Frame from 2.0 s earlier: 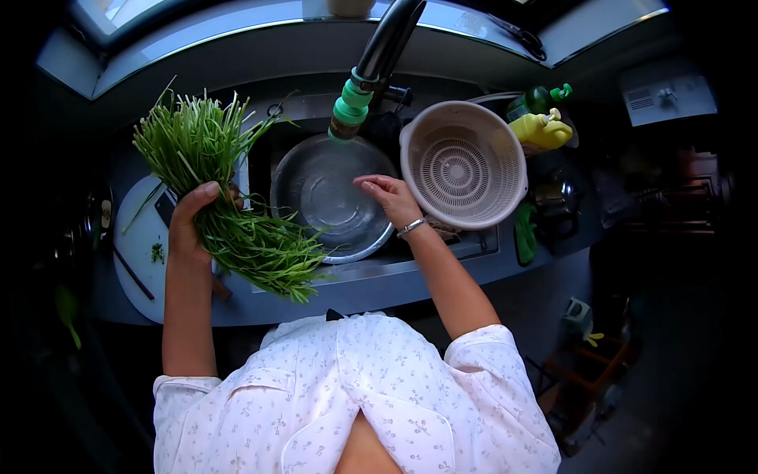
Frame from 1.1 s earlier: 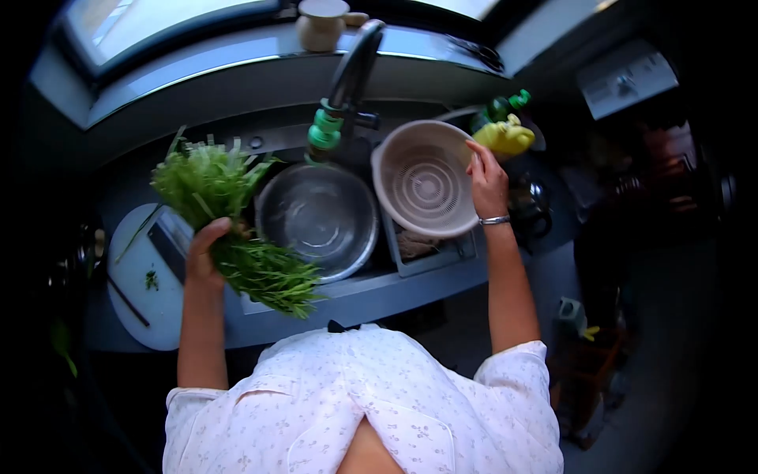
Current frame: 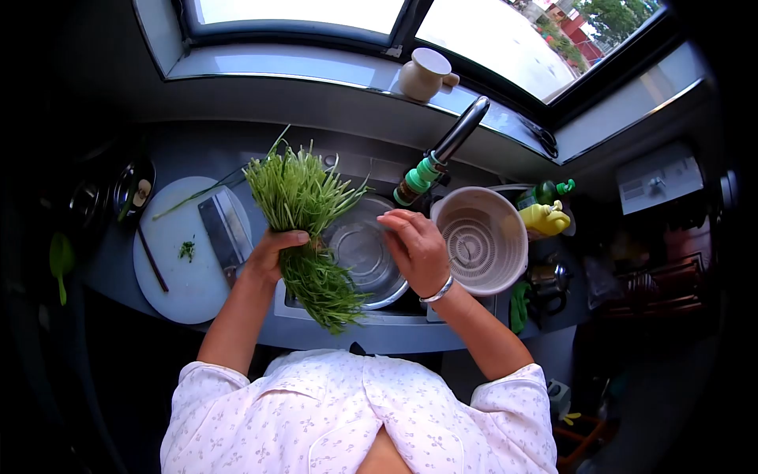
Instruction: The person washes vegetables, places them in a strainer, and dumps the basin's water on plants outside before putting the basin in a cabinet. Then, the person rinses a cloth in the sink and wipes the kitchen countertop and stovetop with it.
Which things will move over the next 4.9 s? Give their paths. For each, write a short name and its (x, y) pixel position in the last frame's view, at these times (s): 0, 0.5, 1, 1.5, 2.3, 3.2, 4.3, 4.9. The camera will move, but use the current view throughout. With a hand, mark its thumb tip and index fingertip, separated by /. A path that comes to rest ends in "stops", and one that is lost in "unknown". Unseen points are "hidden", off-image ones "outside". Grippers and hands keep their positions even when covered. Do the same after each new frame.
bunch of green chives: (306, 237) (299, 242) (310, 235) (326, 231) (342, 265) (382, 241) (403, 277) (422, 309)
left hand: (302, 233)/(311, 216) (294, 245)/(309, 224) (299, 223)/(324, 206) (317, 220)/(340, 208) (354, 267)/(371, 244) (339, 285)/(345, 276) (416, 288)/(415, 289) (426, 293)/(428, 296)
right hand: (393, 231)/(386, 214) (389, 175)/(371, 177) (385, 262)/(375, 241) (423, 271)/(418, 247) (356, 231)/(314, 228) (398, 280)/(400, 272) (405, 318)/(406, 302) (425, 328)/(430, 319)

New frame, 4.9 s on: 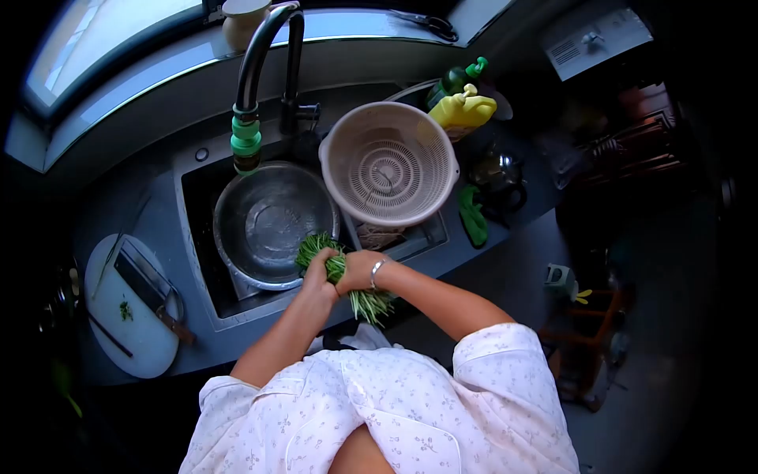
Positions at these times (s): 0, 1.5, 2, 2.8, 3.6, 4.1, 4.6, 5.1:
bunch of green chives: (338, 268) (383, 122) (378, 132) (385, 131) (405, 160) (449, 215) (471, 206) (448, 199)
pale pink plastic strainer: (388, 164) (388, 164) (388, 164) (394, 166) (423, 218) (452, 259) (475, 255) (453, 251)
left hand: (337, 248)/(341, 250) (381, 123)/(368, 117) (356, 143)/(346, 132) (358, 182)/(357, 172) (426, 249)/(430, 246) (462, 312)/(476, 303) (297, 279)/(293, 272) (238, 249)/(237, 229)
right hand: (345, 292)/(353, 276) (393, 135)/(399, 124) (416, 142)/(422, 131) (439, 170)/(454, 148) (474, 248)/(475, 229) (495, 304)/(497, 283) (514, 300)/(515, 281) (496, 295)/(496, 277)

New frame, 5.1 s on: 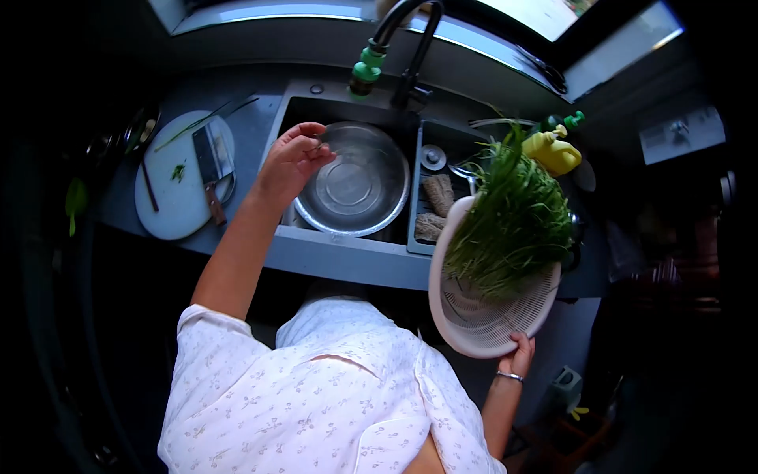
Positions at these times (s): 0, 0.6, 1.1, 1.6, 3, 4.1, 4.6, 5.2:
bunch of green chives: (509, 219) (512, 227) (502, 216) (505, 219) (510, 228) (528, 255) (520, 249) (510, 228)
pale pink plastic strainer: (494, 275) (476, 271) (477, 272) (489, 275) (487, 283) (498, 294) (499, 291) (489, 281)
left hand: (316, 137)/(324, 125) (602, 230)/(608, 232) (481, 227)/(495, 213) (321, 148)/(317, 145) (360, 164)/(357, 164) (479, 266)/(471, 251) (459, 273)/(464, 262) (442, 265)/(451, 254)
right hand: (514, 333)/(522, 317) (512, 323)/(520, 309) (513, 323)/(521, 311) (513, 329)/(522, 312) (512, 333)/(521, 320) (522, 345)/(531, 335) (541, 345)/(556, 344) (528, 256)/(528, 261)

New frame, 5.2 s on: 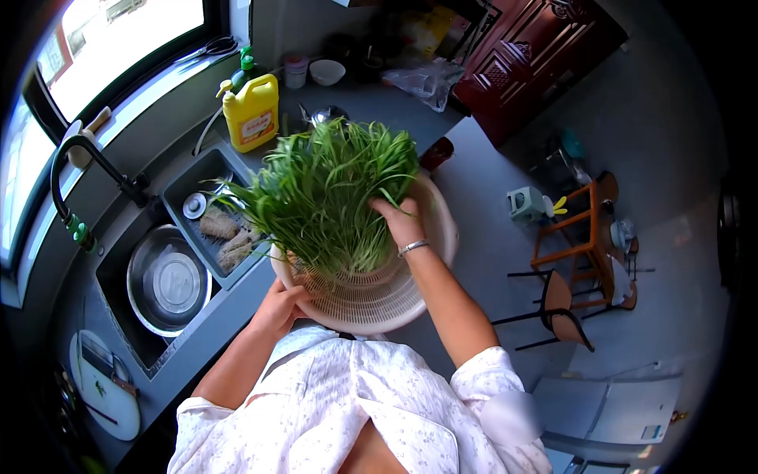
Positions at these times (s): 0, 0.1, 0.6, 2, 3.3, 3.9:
bunch of green chives: (332, 192) (334, 190) (323, 192) (319, 182) (312, 182) (309, 182)
pale pink plastic strainer: (365, 249) (357, 241) (343, 232) (337, 226) (334, 226) (330, 224)
left hand: (307, 291)/(308, 269) (304, 290)/(306, 267) (302, 281)/(302, 260) (291, 272)/(295, 253) (288, 274)/(291, 257) (284, 271)/(286, 253)
right hand: (372, 197)/(379, 195) (381, 190)/(389, 190) (389, 207)/(398, 213) (377, 172)/(382, 171) (402, 162)/(407, 168) (393, 164)/(399, 165)

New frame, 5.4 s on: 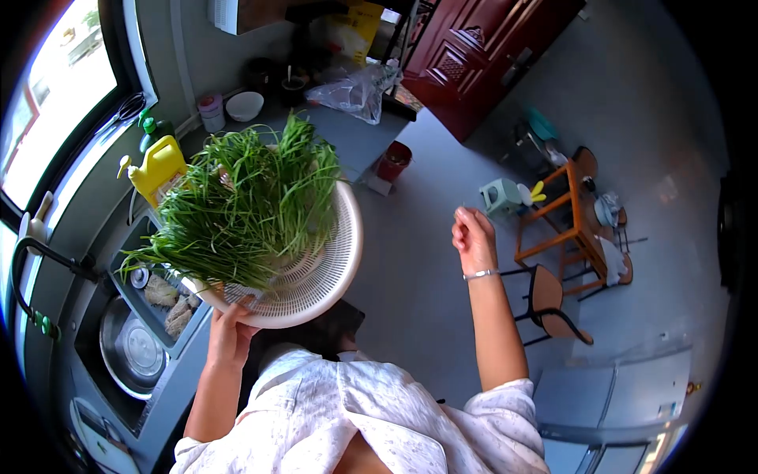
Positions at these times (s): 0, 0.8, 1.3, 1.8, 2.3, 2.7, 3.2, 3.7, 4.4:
bunch of green chives: (246, 207) (345, 151) (337, 130) (325, 120) (321, 125) (318, 130) (315, 121) stops
pale pink plastic strainer: (278, 243) (367, 174) (351, 148) (341, 142) (339, 144) (334, 138) (332, 134) stops
left hand: (243, 307)/(240, 286) (352, 213)/(341, 206) (335, 176)/(324, 174) (327, 168)/(317, 170) (328, 172)/(317, 175) (323, 168)/(310, 170) (320, 160)/(307, 162) (330, 147)/(296, 154) (320, 144)/(296, 151)
right hand: (460, 208)/(462, 214) (471, 138)/(475, 144) (434, 109)/(432, 104) (344, 114)/(339, 115) (354, 118)/(353, 119) (373, 127)/(372, 129) (313, 149)/(304, 140) (341, 145)/(329, 147) (320, 147)/(306, 134)

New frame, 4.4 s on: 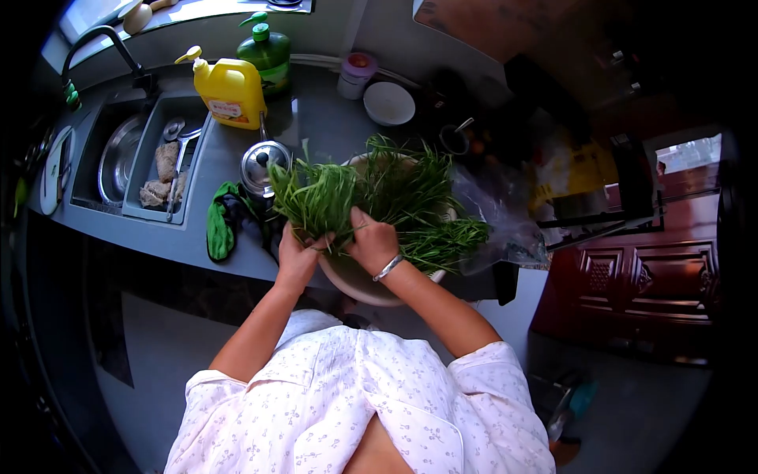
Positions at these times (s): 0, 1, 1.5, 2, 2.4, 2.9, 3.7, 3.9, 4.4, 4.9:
bunch of green chives: (370, 201) (359, 211) (357, 216) (356, 219) (357, 221) (363, 219) (376, 231) (374, 249) (427, 346) (455, 444)
pale pink plastic strainer: (386, 230) (386, 230) (386, 230) (386, 230) (386, 230) (386, 230) (390, 245) (383, 259) (424, 364) (444, 457)
left hand: (337, 235)/(318, 209) (330, 243)/(319, 230) (333, 269)/(327, 265) (325, 271)/(323, 269) (319, 291)/(324, 285) (327, 295)/(327, 283) (344, 292)/(342, 278) (323, 305)/(324, 287) (356, 372)/(368, 355) (405, 446)/(410, 439)
right hand: (347, 233)/(353, 204) (358, 213)/(355, 201) (360, 221)/(355, 211) (354, 262)/(347, 242) (364, 266)/(353, 245) (352, 250)/(345, 239) (421, 282)/(418, 274) (429, 346)/(429, 344) (408, 416)/(407, 412) outside

